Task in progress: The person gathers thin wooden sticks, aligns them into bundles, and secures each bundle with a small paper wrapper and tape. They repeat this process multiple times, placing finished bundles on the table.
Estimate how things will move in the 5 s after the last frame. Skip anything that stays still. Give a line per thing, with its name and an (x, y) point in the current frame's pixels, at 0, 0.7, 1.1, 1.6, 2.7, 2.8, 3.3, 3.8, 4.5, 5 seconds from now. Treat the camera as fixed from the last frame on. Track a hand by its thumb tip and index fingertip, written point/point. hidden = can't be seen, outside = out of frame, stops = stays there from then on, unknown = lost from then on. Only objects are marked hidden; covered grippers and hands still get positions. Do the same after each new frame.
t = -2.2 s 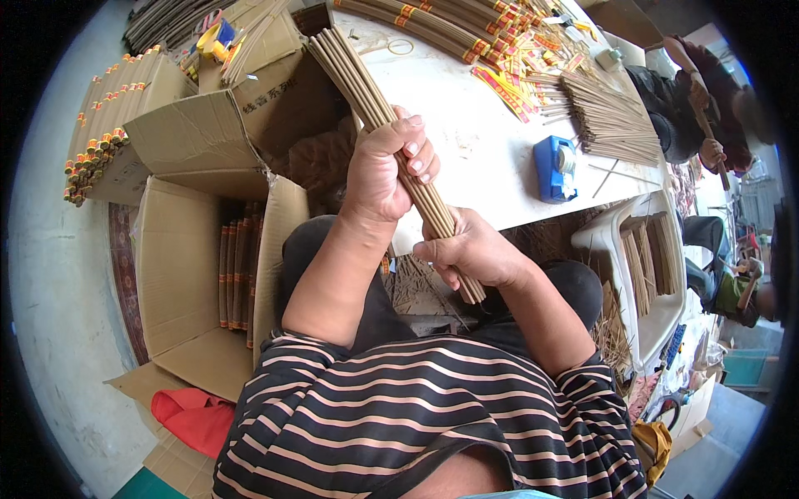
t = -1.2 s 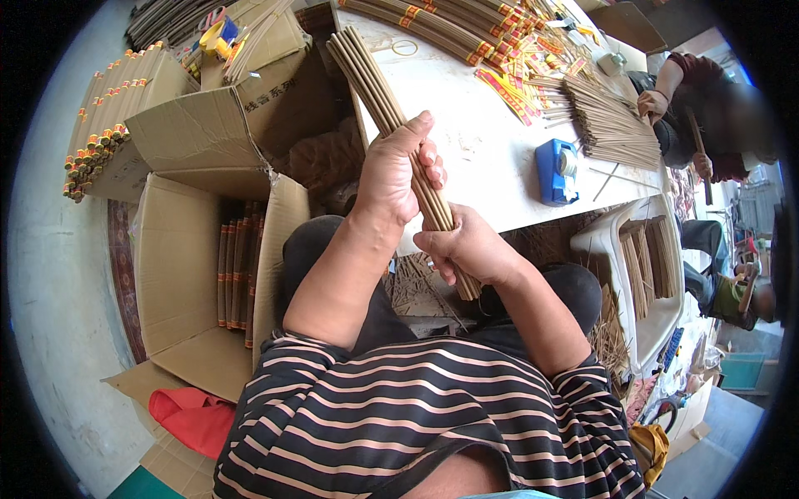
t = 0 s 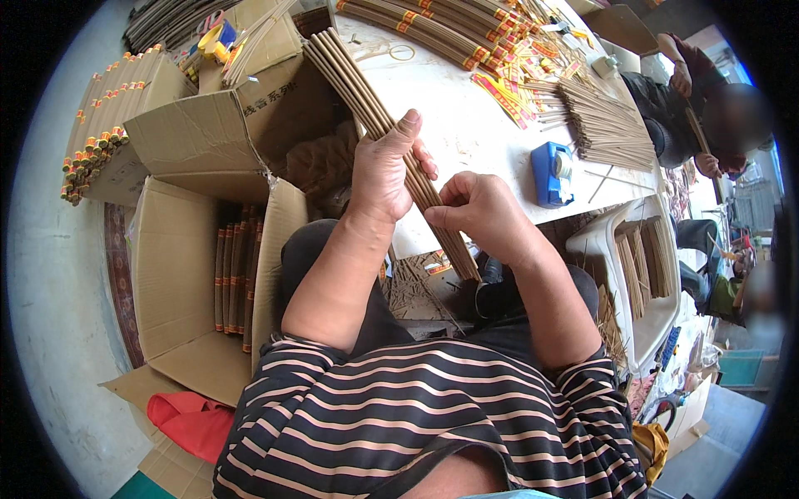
bundle of thin wooden sticks: (398, 148) (339, 143) (380, 149) (372, 145) (382, 135) (384, 134) (388, 136) (356, 138) (374, 149) (378, 149)
small bunch of loose sticks: hidden (497, 187) (478, 134) (497, 138) stops
left hand: (413, 112)/(414, 141) (321, 85)/(321, 118) (380, 99)/(373, 129) (376, 95)/(376, 123) (397, 107)/(401, 135) (396, 109)/(402, 135) (394, 107)/(403, 128) (350, 93)/(353, 127) (371, 91)/(369, 118) (377, 81)/(378, 123)
right hand: (431, 215)/(445, 209) (524, 251)/(531, 251) (492, 163)/(503, 158) (415, 216)/(430, 211) (422, 204)/(437, 197) (419, 206)/(436, 201) (426, 207)/(436, 204) (495, 198)/(504, 198) (414, 224)/(435, 222) (423, 234)/(442, 233)

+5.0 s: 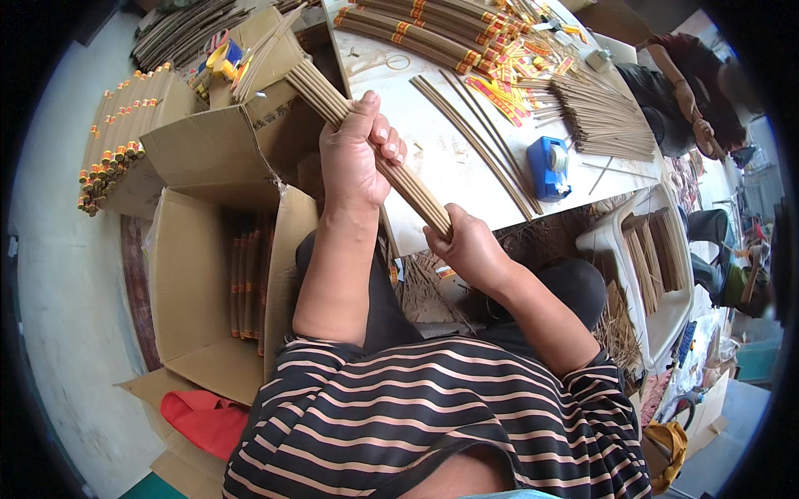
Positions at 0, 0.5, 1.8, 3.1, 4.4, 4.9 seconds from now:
bundle of thin wooden sticks: (376, 151) (401, 152) (474, 127) (454, 126) (433, 137) (408, 100)
left hand: (369, 89)/(371, 126) (395, 61)/(387, 106) (546, 133)/(523, 139) (563, 159)/(512, 162) (488, 136)/(471, 148) (478, 104)/(450, 117)
right hand: (424, 231)/(443, 230) (430, 266)/(439, 255) (435, 181)/(439, 162) (426, 238)/(429, 219) (420, 180)/(421, 145) (412, 197)/(417, 185)

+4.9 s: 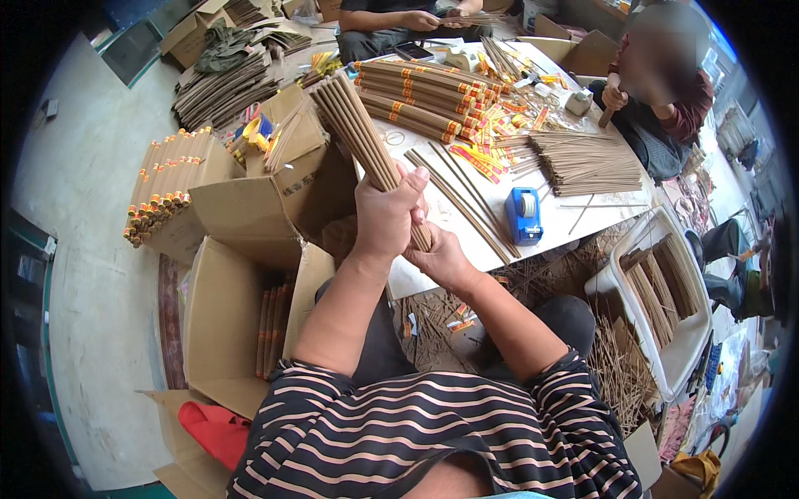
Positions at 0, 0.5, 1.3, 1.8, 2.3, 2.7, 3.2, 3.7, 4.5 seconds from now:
bundle of thin wooden sticks: (383, 172) (394, 192) (406, 199) (371, 193) (382, 192) (384, 195) (419, 226) (448, 308) (476, 310)
red and yellow paper wrapper: hidden hidden hidden hidden hidden (488, 177) (463, 224) (442, 316) (466, 327)
left hand: (424, 169)/(405, 182) (427, 183)/(413, 202) (441, 195)/(432, 222) (398, 187)/(390, 207) (407, 197)/(400, 207) (410, 198)/(402, 209) (441, 256)/(435, 261) (458, 343)/(457, 339) (456, 324)/(470, 345)
right hand: (398, 247)/(404, 239) (406, 277)/(422, 283) (419, 292)/(427, 295) (448, 286)/(453, 274) (477, 167)/(485, 160) (479, 160)/(483, 157) (467, 230)/(460, 230) (444, 320)/(455, 327) (463, 333)/(473, 346)

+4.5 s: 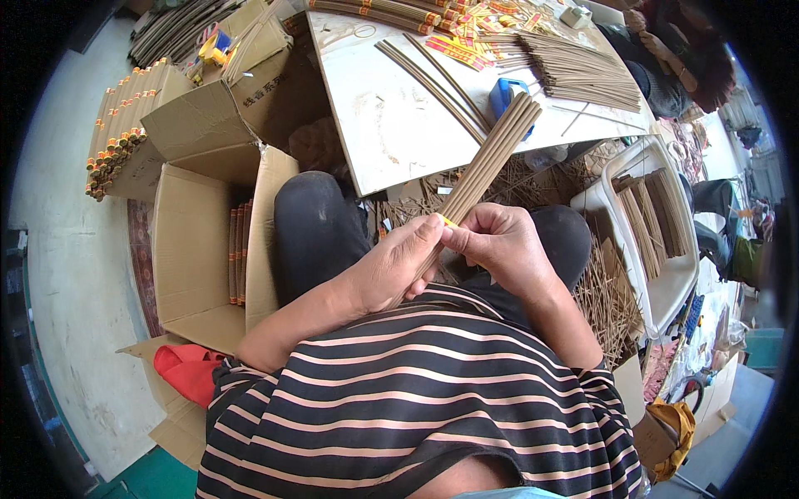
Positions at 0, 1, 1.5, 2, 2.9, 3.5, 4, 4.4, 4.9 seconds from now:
bundle of thin wooden sticks: (459, 202) (425, 160) (428, 184) (430, 192) (435, 196) (444, 212) (472, 246) (475, 250) (461, 229)
red and yellow paper wrapper: (448, 223) (438, 133) (434, 166) (431, 190) (429, 211) (438, 228) (457, 270) (456, 274) (446, 251)
left hand: (436, 217)/(453, 246) (431, 126)/(440, 168) (423, 157)/(437, 201) (419, 173)/(441, 217) (413, 201)/(429, 233) (431, 233)/(415, 188) (444, 263)/(442, 206) (439, 257)/(439, 220) (433, 236)/(450, 244)
right hand: (445, 230)/(457, 247) (438, 139)/(461, 161) (430, 175)/(448, 191) (428, 195)/(445, 205) (429, 216)/(446, 215) (435, 241)/(433, 231) (452, 284)/(440, 261) (455, 289)/(444, 256) (444, 264)/(450, 230)

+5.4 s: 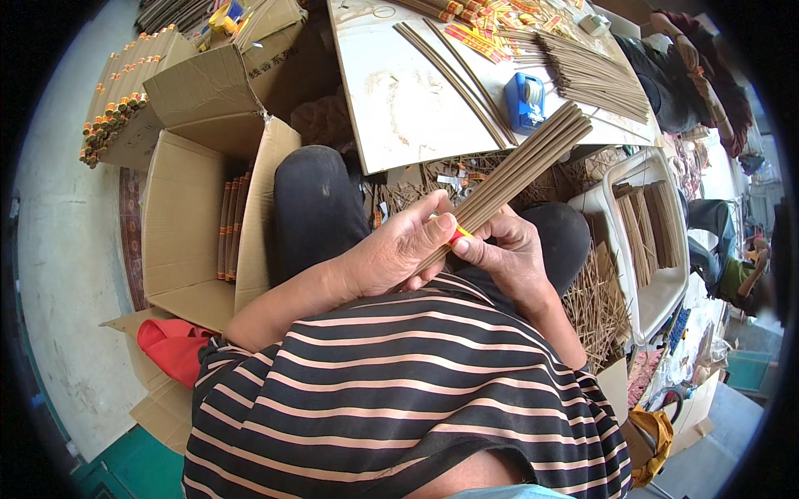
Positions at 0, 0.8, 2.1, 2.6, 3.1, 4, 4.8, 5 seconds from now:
bundle of thin wooden sticks: (474, 211) (466, 201) (487, 221) (495, 233) (497, 230) (495, 223) (471, 207) (473, 210)
red and yellow paper wrapper: (458, 235) (454, 220) (467, 247) (465, 245) (469, 254) (471, 252) (456, 222) (455, 229)
left hand: (447, 211)/(457, 227) (444, 206)/(450, 205) (459, 230)/(448, 203) (468, 236)/(466, 271) (459, 236)/(474, 256) (467, 238)/(472, 256) (448, 218)/(460, 228) (446, 221)/(464, 235)
right hand: (456, 249)/(464, 247) (450, 231)/(468, 227) (467, 260)/(453, 235) (471, 260)/(464, 230) (473, 249)/(472, 234) (481, 240)/(475, 220) (455, 236)/(464, 235) (453, 243)/(463, 234)

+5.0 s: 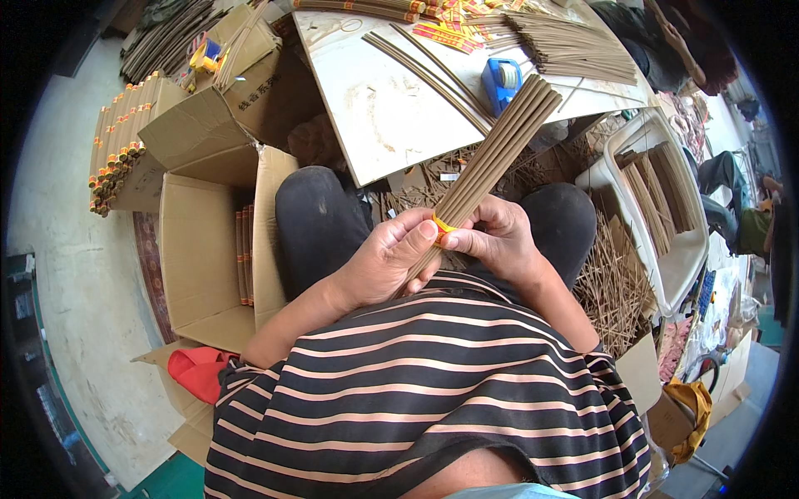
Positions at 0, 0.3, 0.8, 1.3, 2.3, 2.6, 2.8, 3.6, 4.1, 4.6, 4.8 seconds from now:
bundle of thin wooden sticks: (458, 206) (470, 211) (479, 234) (504, 253) (457, 166) (457, 156) (456, 152) (445, 155) (431, 152) (437, 120) (449, 110)
red and yellow paper wrapper: (443, 227) (446, 238) (448, 245) (496, 253) (458, 173) (463, 164) (463, 158) (439, 167) (432, 168) (440, 135) (452, 126)
left hand: (430, 221)/(455, 232) (436, 225)/(458, 241) (461, 253)/(468, 259) (494, 279)/(472, 258) (466, 167)/(471, 185) (462, 146)/(471, 168) (460, 143)/(468, 165) (438, 153)/(449, 178) (423, 152)/(433, 174) (433, 120)/(439, 141) (446, 110)/(451, 131)
right hand: (443, 242)/(454, 231) (447, 253)/(447, 207) (456, 271)/(464, 226) (505, 285)/(506, 229) (467, 159)/(465, 148) (470, 142)/(467, 134) (479, 159)/(494, 139) (449, 175)/(455, 171) (480, 142)/(478, 141) (518, 98)/(525, 108) (512, 96)/(518, 107)

